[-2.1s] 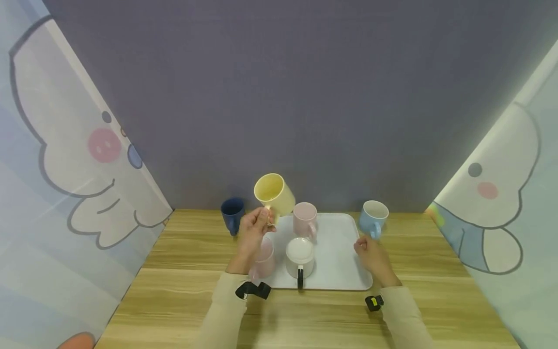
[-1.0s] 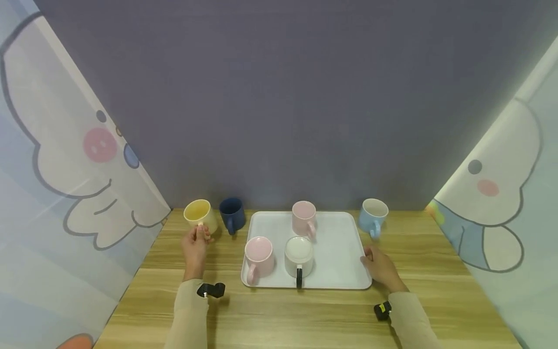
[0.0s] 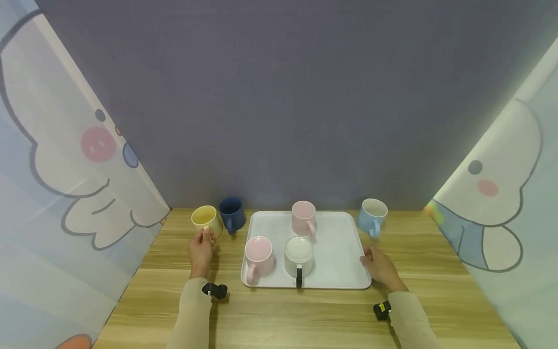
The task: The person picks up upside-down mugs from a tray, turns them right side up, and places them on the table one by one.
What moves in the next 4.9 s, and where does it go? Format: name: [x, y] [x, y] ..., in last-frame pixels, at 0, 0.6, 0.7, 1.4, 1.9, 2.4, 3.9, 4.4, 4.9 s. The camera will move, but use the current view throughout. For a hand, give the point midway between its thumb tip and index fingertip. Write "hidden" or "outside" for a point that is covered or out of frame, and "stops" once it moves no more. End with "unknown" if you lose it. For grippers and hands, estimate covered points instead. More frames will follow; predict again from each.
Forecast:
pink mug: [260, 256] [260, 256] [260, 256] [262, 256] [263, 251] [267, 243] [272, 213] [275, 208] [277, 207]
left hand: [205, 234] [223, 251] [233, 258] [256, 281] [255, 270] [256, 261] [263, 226] [265, 220] [266, 219]

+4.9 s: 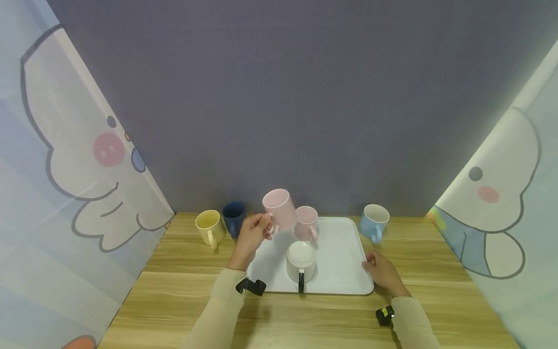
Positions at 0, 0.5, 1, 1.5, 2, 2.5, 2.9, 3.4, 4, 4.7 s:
pink mug: [280, 210] [283, 207] [283, 206] [284, 207] [285, 207] [292, 207] [300, 209] [303, 211] [306, 211] [334, 218]
left hand: [269, 223] [267, 220] [266, 222] [268, 223] [270, 223] [278, 223] [287, 226] [291, 231] [298, 234] [247, 253]
right hand: [370, 266] [369, 266] [370, 266] [369, 266] [369, 265] [341, 246] [314, 234] [315, 233] [319, 232] [346, 243]

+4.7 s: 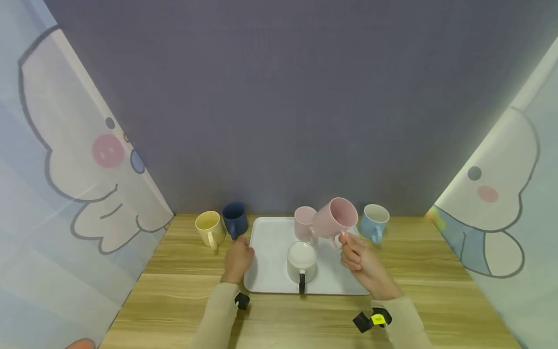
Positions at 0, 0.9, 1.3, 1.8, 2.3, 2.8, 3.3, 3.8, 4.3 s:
pink mug: [335, 218] [403, 224] [407, 233] [402, 237] stops
right hand: [347, 244] [409, 247] [412, 247] [405, 251] [405, 246] [403, 246] [404, 249] [378, 244] [336, 241]

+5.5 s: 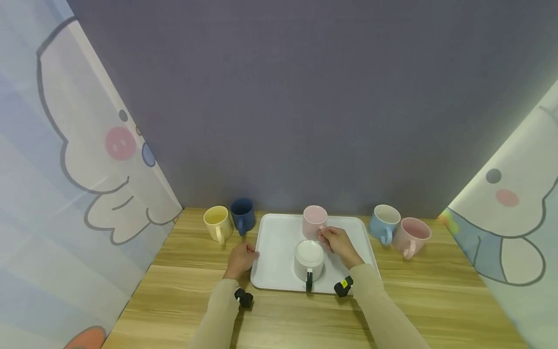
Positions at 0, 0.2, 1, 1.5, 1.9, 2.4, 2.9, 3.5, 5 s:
pink mug: [315, 222] [315, 222] [315, 223] [318, 221] [321, 215] [324, 210] [324, 207] [321, 207] [311, 206]
left hand: [252, 257] [253, 258] [253, 258] [253, 257] [253, 257] [253, 258] [252, 258] [252, 258] [304, 225]
right hand: [322, 235] [322, 235] [324, 237] [328, 236] [334, 230] [340, 224] [338, 223] [335, 224] [326, 225]

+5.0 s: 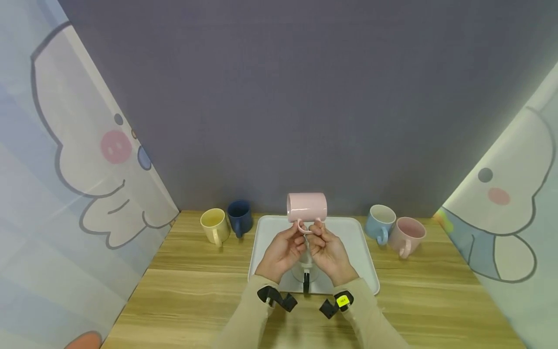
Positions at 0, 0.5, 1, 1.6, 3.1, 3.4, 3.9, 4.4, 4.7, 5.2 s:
pink mug: [307, 207] [308, 207] [296, 206] [259, 217] [237, 244] stops
left hand: [300, 226] [302, 228] [292, 227] [253, 235] [227, 262] [224, 265] [218, 261] [270, 261] [298, 278] [313, 285]
right hand: [322, 226] [320, 228] [339, 240] [375, 262] stops

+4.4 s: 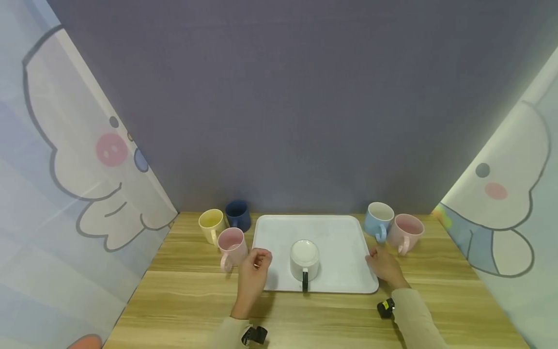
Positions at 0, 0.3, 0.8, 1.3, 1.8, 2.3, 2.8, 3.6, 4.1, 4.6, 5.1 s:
white mug with black handle: [304, 260] [304, 260] [304, 259] [305, 256] [305, 252] [300, 234] [301, 221] [305, 216] [308, 216] [305, 214] [301, 214]
left hand: [268, 260] [297, 277] [312, 284] [311, 281] [309, 275] [304, 254] [305, 239] [305, 237] [300, 234] [295, 232] [291, 233]

